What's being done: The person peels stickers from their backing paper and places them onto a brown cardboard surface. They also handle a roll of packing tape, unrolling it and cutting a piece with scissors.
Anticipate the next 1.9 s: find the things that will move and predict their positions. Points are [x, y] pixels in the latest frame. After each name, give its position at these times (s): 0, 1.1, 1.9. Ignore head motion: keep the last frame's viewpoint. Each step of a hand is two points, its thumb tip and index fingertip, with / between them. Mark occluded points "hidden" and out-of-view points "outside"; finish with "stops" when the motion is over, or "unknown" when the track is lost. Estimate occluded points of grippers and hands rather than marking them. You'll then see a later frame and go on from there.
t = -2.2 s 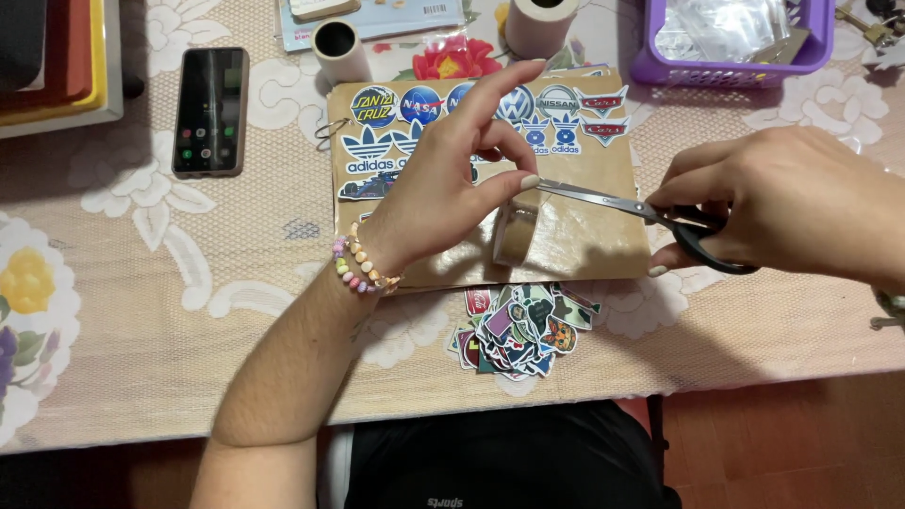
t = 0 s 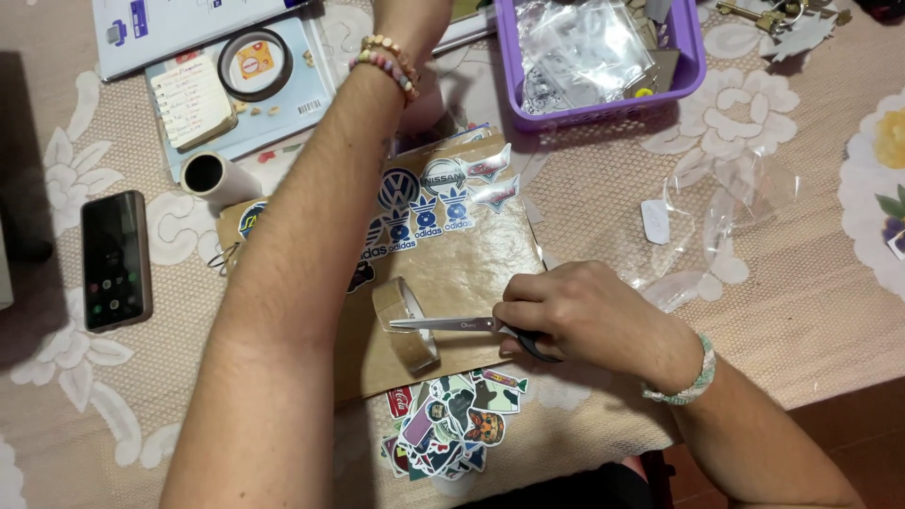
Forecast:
roll of brown packing tape: [406, 325] [406, 325] [405, 352]
left hand: outside/[491, 1] [508, 14]/[477, 24] [393, 336]/[391, 319]
right hand: [499, 347]/[507, 326] [504, 342]/[504, 317] [520, 331]/[521, 316]

